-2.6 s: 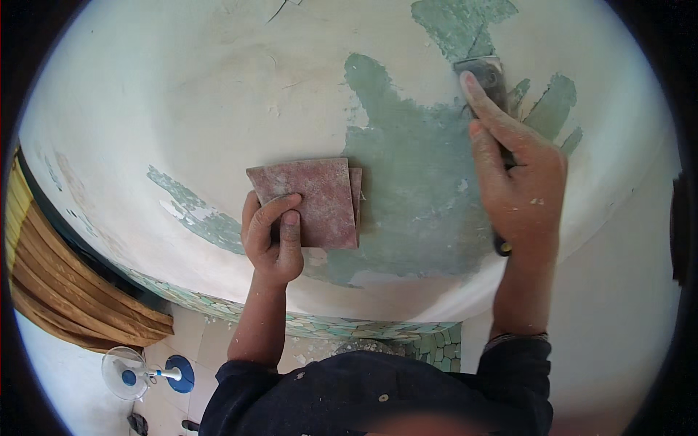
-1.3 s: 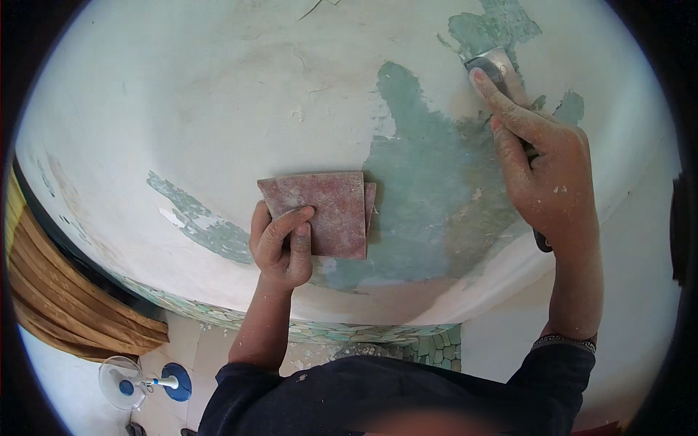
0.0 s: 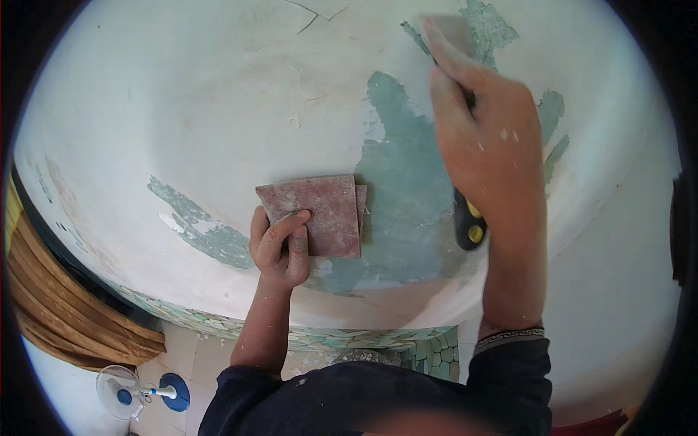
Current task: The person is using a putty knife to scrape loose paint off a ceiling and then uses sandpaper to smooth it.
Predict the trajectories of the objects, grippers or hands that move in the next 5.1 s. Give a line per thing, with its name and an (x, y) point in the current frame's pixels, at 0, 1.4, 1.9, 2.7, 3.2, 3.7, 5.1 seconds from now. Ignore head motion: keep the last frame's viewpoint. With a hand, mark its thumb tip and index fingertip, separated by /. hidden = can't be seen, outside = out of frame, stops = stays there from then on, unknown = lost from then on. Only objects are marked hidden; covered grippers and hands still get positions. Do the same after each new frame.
folded reddish-brown sandpaper: (316, 215) (314, 216) (311, 216) (311, 211) (368, 241) (433, 247) (412, 237)
putty knife with black and yellow handle: (461, 109) (434, 110) (432, 121) (438, 111) (474, 225) (471, 229) (459, 239)
left hand: (300, 224)/(303, 213) (298, 225)/(301, 213) (296, 223)/(300, 211) (296, 218)/(298, 206) (352, 251)/(363, 240) (435, 276)/(442, 257) (405, 251)/(417, 235)
right hand: (443, 87)/(422, 43) (417, 74)/(404, 34) (415, 69)/(404, 29) (431, 78)/(428, 25) (470, 204)/(520, 161) (473, 206)/(476, 199) (451, 254)/(465, 221)

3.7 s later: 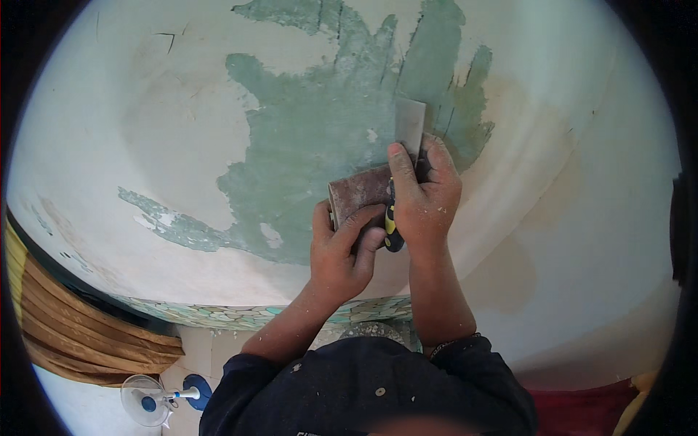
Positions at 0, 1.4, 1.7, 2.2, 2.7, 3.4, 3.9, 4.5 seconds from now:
folded reddish-brown sandpaper: (368, 199) (348, 193) (316, 182) (290, 101) (300, 174) (299, 205) (263, 131) (276, 126)
putty knife with black and yellow handle: (404, 174) (395, 188) (400, 194) (401, 197) (420, 189) stops
left hand: (377, 230)/(378, 208) (344, 209)/(350, 191) (335, 198)/(316, 168) (353, 126)/(286, 77) (347, 187)/(291, 152) (342, 208)/(289, 182) (328, 150)/(251, 111) (333, 153)/(266, 106)
right hand: (399, 149)/(405, 142) (390, 205)/(399, 167) (393, 211)/(400, 178) (396, 213)/(403, 180) (408, 206)/(426, 164) (403, 209)/(414, 173) (400, 212)/(408, 175) (410, 206)/(423, 164)

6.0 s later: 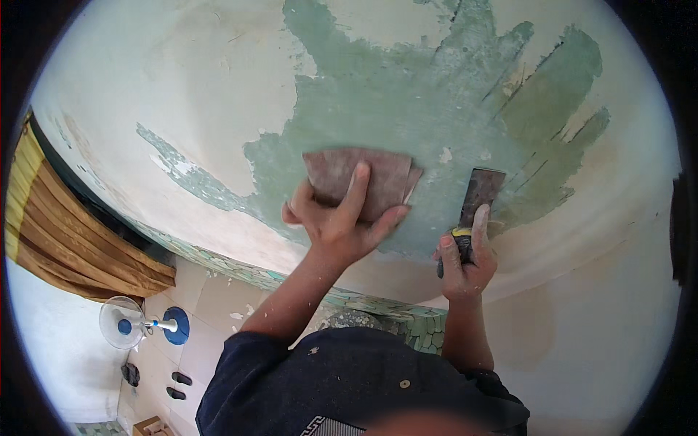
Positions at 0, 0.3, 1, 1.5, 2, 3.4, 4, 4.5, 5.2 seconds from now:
folded reddish-brown sandpaper: (361, 182) (438, 18) (452, 16) (378, 179) (395, 152) (430, 95) (475, 77) (424, 124) (371, 137)
putty knife with black and yellow handle: (466, 229) (462, 229) (463, 237) (470, 239) (476, 239) (476, 246) (468, 251) stops
left hand: (401, 211)/(356, 155) (471, 60)/outside (484, 55)/outside (414, 205)/(375, 155) (436, 196)/(396, 135) (475, 156)/(442, 76) (504, 99)/outside (459, 169)/(434, 92) (413, 177)/(369, 114)
right hand: (443, 239)/(472, 204) (440, 241)/(468, 204) (442, 253)/(467, 215) (450, 251)/(472, 219) (456, 250)/(479, 216) (460, 253)/(487, 218) (451, 261)/(471, 228) (450, 261)/(471, 228) (447, 255)/(468, 220)

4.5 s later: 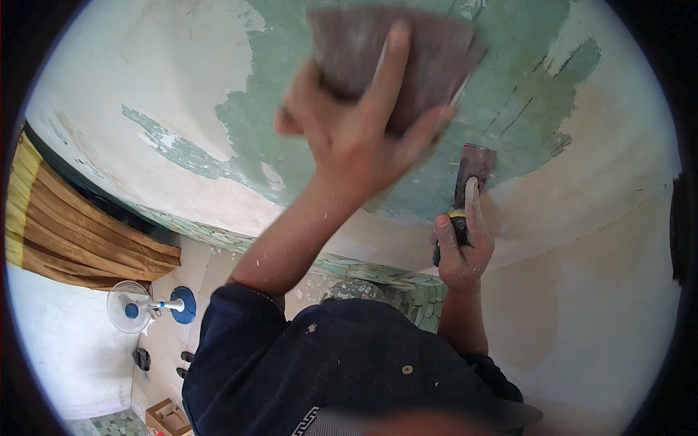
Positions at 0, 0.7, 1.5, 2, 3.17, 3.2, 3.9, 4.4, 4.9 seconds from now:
folded reddish-brown sandpaper: (393, 68) (339, 87) (270, 63) (301, 153) (428, 49) (442, 20) (435, 106) (494, 34) (531, 17)
putty knife with black and yellow handle: (460, 209) (456, 206) (452, 209) (449, 208) (482, 220) (484, 221) (486, 229) (489, 234) (493, 242)
left hand: (440, 116)/(396, 31) (390, 127)/(332, 62) (340, 93)/(256, 35) (353, 169)/(292, 132) (465, 119)/(434, 38) (479, 94)/(453, 2) (466, 153)/(447, 90) (526, 107)/(522, 22) (538, 59)/outside
right hand: (440, 219)/(462, 183) (436, 212)/(458, 174) (431, 212)/(452, 176) (427, 212)/(446, 177) (460, 224)/(480, 197) (460, 225)/(479, 197) (465, 234)/(482, 208) (470, 239)/(485, 213) (471, 245)/(488, 220)

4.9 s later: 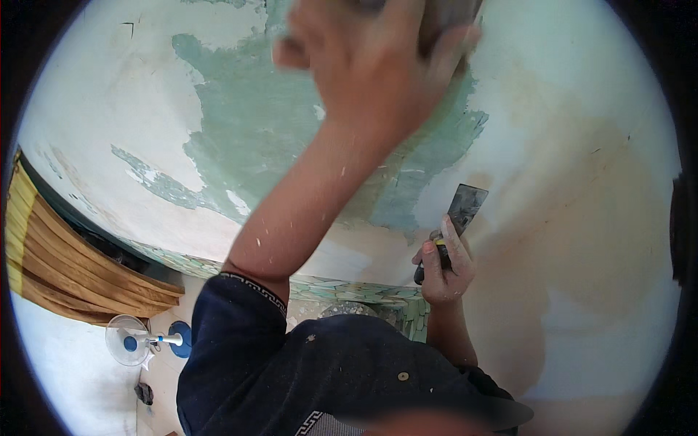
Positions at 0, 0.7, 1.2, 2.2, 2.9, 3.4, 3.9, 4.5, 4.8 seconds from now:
folded reddish-brown sandpaper: (420, 9) (414, 117) (428, 89) (300, 141) (261, 129) (274, 168) (268, 166) (335, 236) (342, 237)
putty knife with black and yellow handle: (446, 238) (442, 233) (454, 214) (409, 210) (371, 208) (362, 203) (352, 189) (315, 183) (316, 183)
left hand: (443, 47)/outside (440, 155)/(413, 98) (454, 143)/(437, 78) (347, 164)/(295, 122) (302, 149)/(252, 113) (264, 182)/(225, 158) (251, 180)/(249, 169) (294, 227)/(309, 205) (305, 220)/(324, 205)
right hand: (424, 245)/(436, 217) (421, 240)/(442, 203) (433, 222)/(454, 187) (390, 220)/(405, 183) (360, 216)/(367, 176) (359, 205)/(365, 174) (354, 196)/(358, 166) (334, 220)/(337, 197) (336, 221)/(335, 206)

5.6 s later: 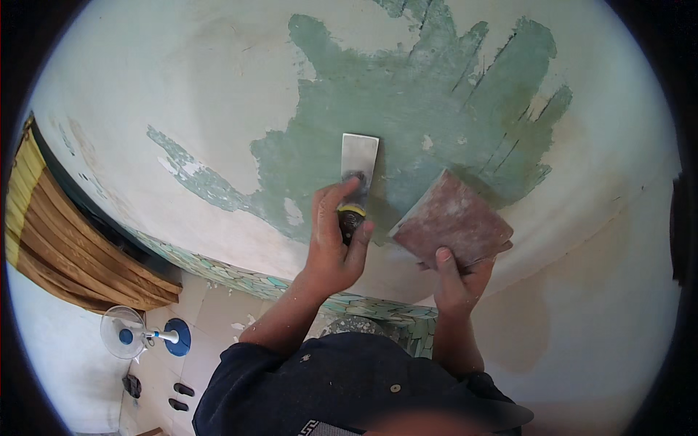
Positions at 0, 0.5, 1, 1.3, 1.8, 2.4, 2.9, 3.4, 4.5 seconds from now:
folded reddish-brown sandpaper: (452, 223) (459, 204) (474, 195) (469, 197) (472, 195) (481, 196) (485, 197) (482, 188) (479, 187)
putty knife with black and yellow handle: (352, 203) (320, 191) (314, 196) (312, 191) (315, 205) (322, 183) (316, 196) (316, 191) (316, 172)
left hand: (367, 225)/(353, 183) (337, 202)/(302, 150) (337, 199)/(306, 147) (337, 195)/(305, 140) (332, 210)/(310, 152) (334, 200)/(317, 130) (328, 206)/(316, 139) (322, 205)/(313, 137) (327, 194)/(315, 115)
right hand: (443, 250)/(464, 219) (449, 230)/(481, 203) (469, 219)/(533, 190) (466, 216)/(525, 183) (474, 210)/(530, 179) (479, 209)/(534, 177) (487, 204)/(535, 187) (448, 199)/(490, 174) (442, 194)/(486, 169)

